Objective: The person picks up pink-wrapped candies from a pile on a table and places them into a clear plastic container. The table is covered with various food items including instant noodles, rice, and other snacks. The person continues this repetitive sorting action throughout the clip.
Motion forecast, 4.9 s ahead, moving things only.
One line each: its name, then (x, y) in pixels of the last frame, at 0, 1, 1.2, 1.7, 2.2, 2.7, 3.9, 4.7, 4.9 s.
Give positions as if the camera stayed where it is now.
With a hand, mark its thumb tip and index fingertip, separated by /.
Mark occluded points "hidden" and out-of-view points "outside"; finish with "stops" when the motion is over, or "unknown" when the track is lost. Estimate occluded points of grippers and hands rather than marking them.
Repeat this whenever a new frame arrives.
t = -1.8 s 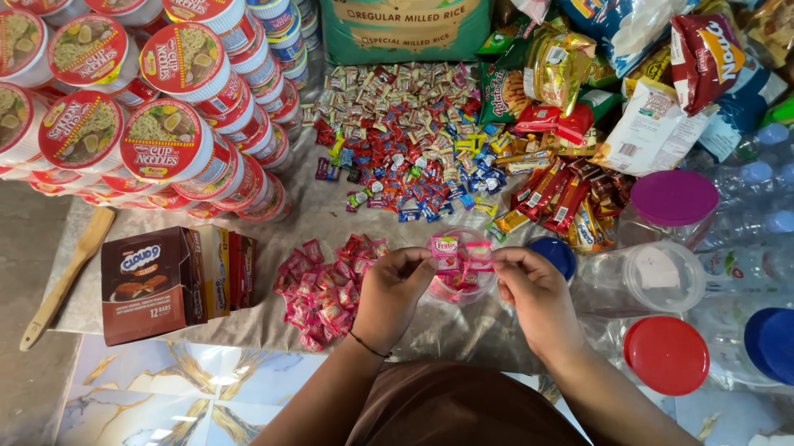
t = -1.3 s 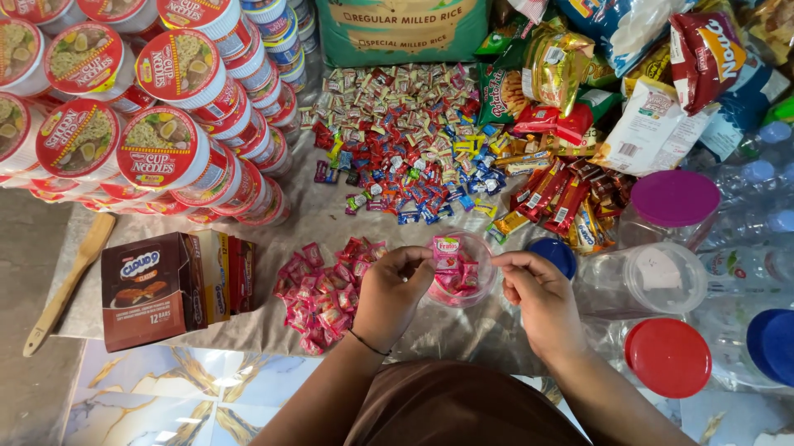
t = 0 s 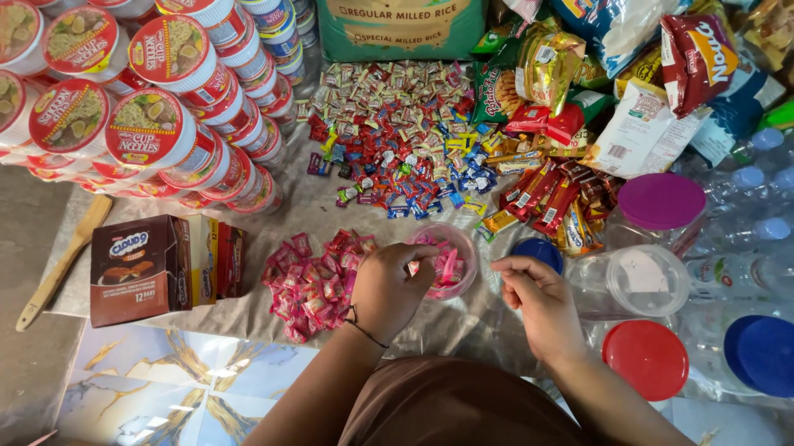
pink wrapped candy: hidden hidden hidden hidden (301, 236) (330, 219) (426, 240) stops
pink wrapped candy: hidden hidden hidden hidden (311, 236) (371, 225) (471, 246) (456, 261) (456, 261)
left hand: (428, 263)/(433, 253) (286, 247)/(290, 235) (296, 256)/(288, 240) (297, 259)/(295, 252) (304, 242)/(298, 235) (326, 232)/(333, 223) (416, 254)/(420, 248) stops
right hand: (509, 272)/(495, 268) (361, 276)/(352, 274) (315, 244)/(315, 243) (317, 246)/(314, 232) (310, 245)/(315, 234) (376, 241)/(378, 228) (478, 263)/(477, 255) (480, 272)/(475, 261) (485, 271)/(479, 262)

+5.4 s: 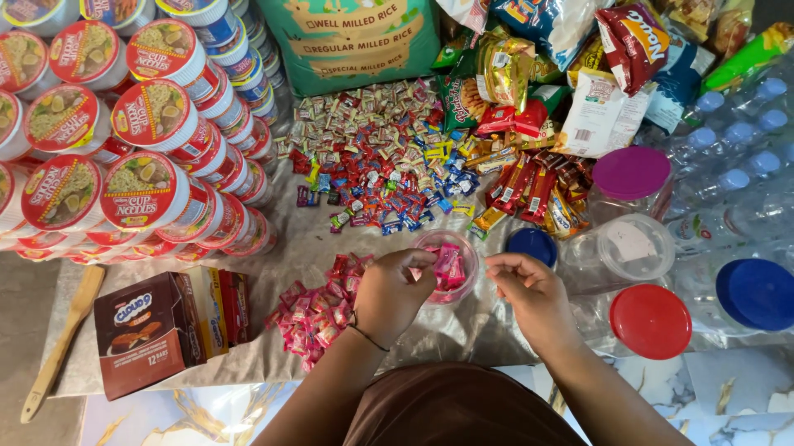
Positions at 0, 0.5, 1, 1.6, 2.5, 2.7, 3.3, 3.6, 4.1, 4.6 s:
pink wrapped candy: hidden hidden hidden hidden hidden (329, 274) (345, 248) (380, 239) (429, 248) (424, 253)
pink Frutos candy: hidden hidden hidden hidden hidden (354, 271) (370, 249) (419, 245) (472, 250) (460, 250)
left hand: (432, 274)/(433, 257) (433, 272)/(436, 260) (365, 258)/(378, 235) (330, 289)/(336, 270) (338, 295)/(330, 278) (329, 281)/(322, 280) (339, 257)/(336, 255) (374, 250)/(382, 242) (423, 262)/(430, 249) (419, 272)/(409, 264)
right hand: (496, 273)/(487, 264) (494, 275)/(486, 266) (481, 294)/(468, 285) (352, 300)/(350, 293) (362, 284)/(372, 277) (356, 281)/(364, 278) (381, 259)/(379, 254) (434, 257)/(433, 251) (489, 262)/(484, 255) (478, 262)/(473, 255)

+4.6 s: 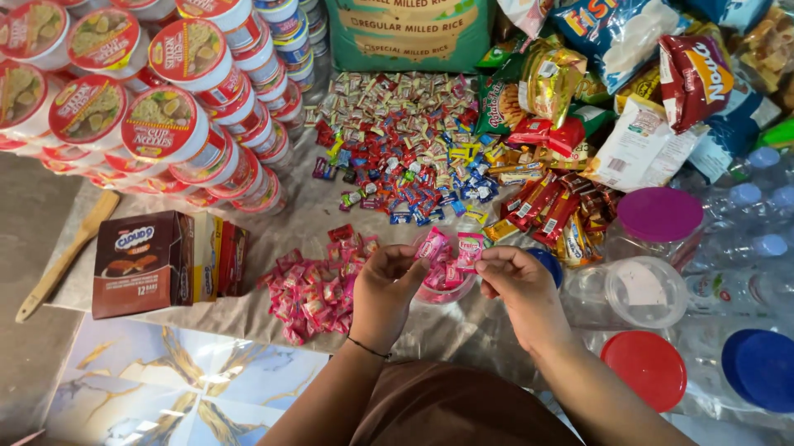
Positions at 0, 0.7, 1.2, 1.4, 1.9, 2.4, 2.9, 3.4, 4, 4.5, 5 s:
pink Frutos candy: (470, 250) (469, 250) (471, 251) (471, 252) (459, 275) (459, 275) (459, 275) (459, 275) hidden hidden hidden
left hand: (423, 263)/(416, 253) (421, 268)/(415, 258) (422, 268)/(416, 259) (421, 268)/(417, 258) (421, 269)/(416, 258) (420, 270)/(416, 261) (421, 270)/(418, 258) (424, 270)/(420, 258) (416, 263)/(421, 251) (337, 222)/(339, 205) (358, 231)/(366, 221)
right hand: (485, 266)/(482, 258) (486, 266)/(482, 259) (487, 267)/(483, 259) (487, 268)/(483, 259) (487, 276)/(479, 259) (488, 276)/(480, 259) (488, 274)/(480, 258) (489, 273)/(479, 258) (492, 275)/(482, 262) (504, 277)/(495, 264) (409, 217)/(405, 207)

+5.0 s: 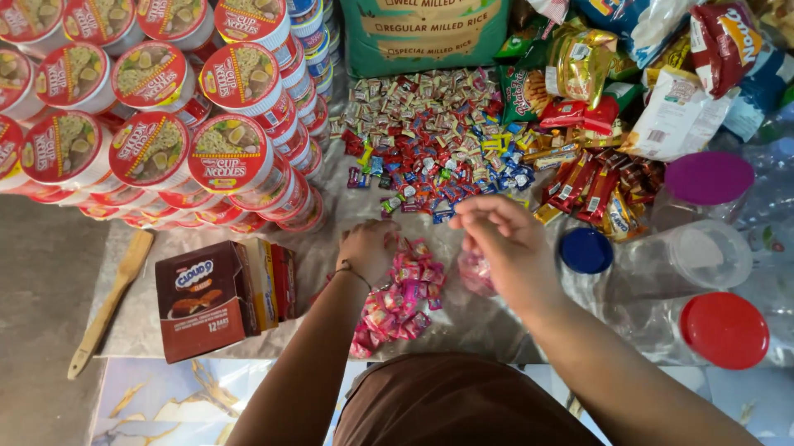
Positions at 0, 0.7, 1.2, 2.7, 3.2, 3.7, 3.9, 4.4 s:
pink and yellow wrapped candy: hidden hidden hidden (527, 234) (526, 238) (515, 257) hidden hidden
left hand: (392, 240)/(397, 229) (397, 255)/(393, 239) (398, 261)/(393, 252) (478, 250)/(475, 253) (474, 247)/(475, 247) (474, 256)/(473, 258) stops
right hand: (468, 219)/(460, 210) (422, 252)/(430, 229) (419, 251)/(429, 240) (536, 247)/(541, 238) (535, 252)/(538, 246) (529, 266)/(529, 257) (535, 270)/(530, 258) (543, 270)/(538, 262)

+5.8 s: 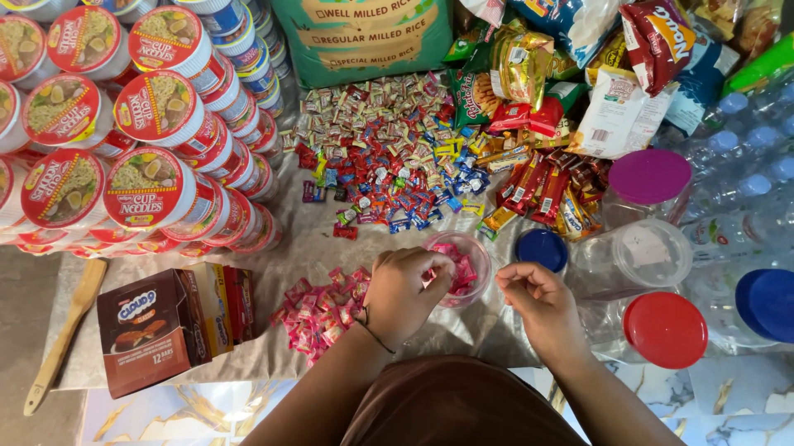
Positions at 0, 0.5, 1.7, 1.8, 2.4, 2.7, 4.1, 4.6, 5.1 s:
pink and yellow wrapped candy: hidden hidden hidden (337, 284) (323, 278) (338, 278) (431, 251) (435, 256) hidden
left hand: (448, 276)/(450, 268) (336, 262)/(345, 236) (337, 307)/(329, 298) (339, 296)/(334, 295) (326, 288)/(335, 288) (335, 294)/(345, 292) (419, 269)/(425, 261) (421, 271)/(424, 264) (438, 280)/(442, 268)
right hand: (505, 283)/(501, 277) (450, 327)/(446, 319) (360, 289)/(372, 285) (364, 282)/(369, 289) (370, 276)/(366, 277) (374, 277)/(372, 277) (491, 262)/(481, 255) (500, 266)/(488, 260) (509, 270)/(497, 263)

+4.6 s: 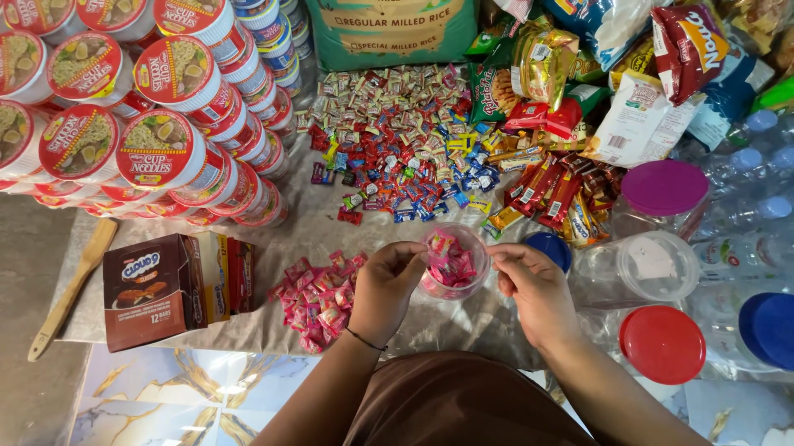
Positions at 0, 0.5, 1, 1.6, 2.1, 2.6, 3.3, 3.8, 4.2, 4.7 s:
pink Frutos candy: hidden hidden hidden hidden hidden hidden (315, 242) (391, 235) (437, 234) (440, 235)
pink wrapped candy: hidden hidden hidden hidden hidden hidden (342, 246) (437, 239) (488, 238) (483, 243)
left hand: (423, 258)/(426, 251) (439, 267)/(444, 256) (427, 266)/(438, 255) (328, 250)/(333, 235) (286, 266)/(288, 248) (309, 274)/(303, 258) (316, 254)/(319, 250) (382, 248)/(391, 235) (429, 249)/(427, 240) (437, 249)/(435, 243)
right hand: (503, 259)/(491, 252) (511, 265)/(500, 256) (510, 265)/(498, 257) (401, 292)/(394, 276) (314, 277)/(314, 263) (315, 283)/(315, 265) (346, 248)/(347, 245) (449, 245)/(445, 237) (504, 239)/(494, 237) (495, 245)/(492, 240)

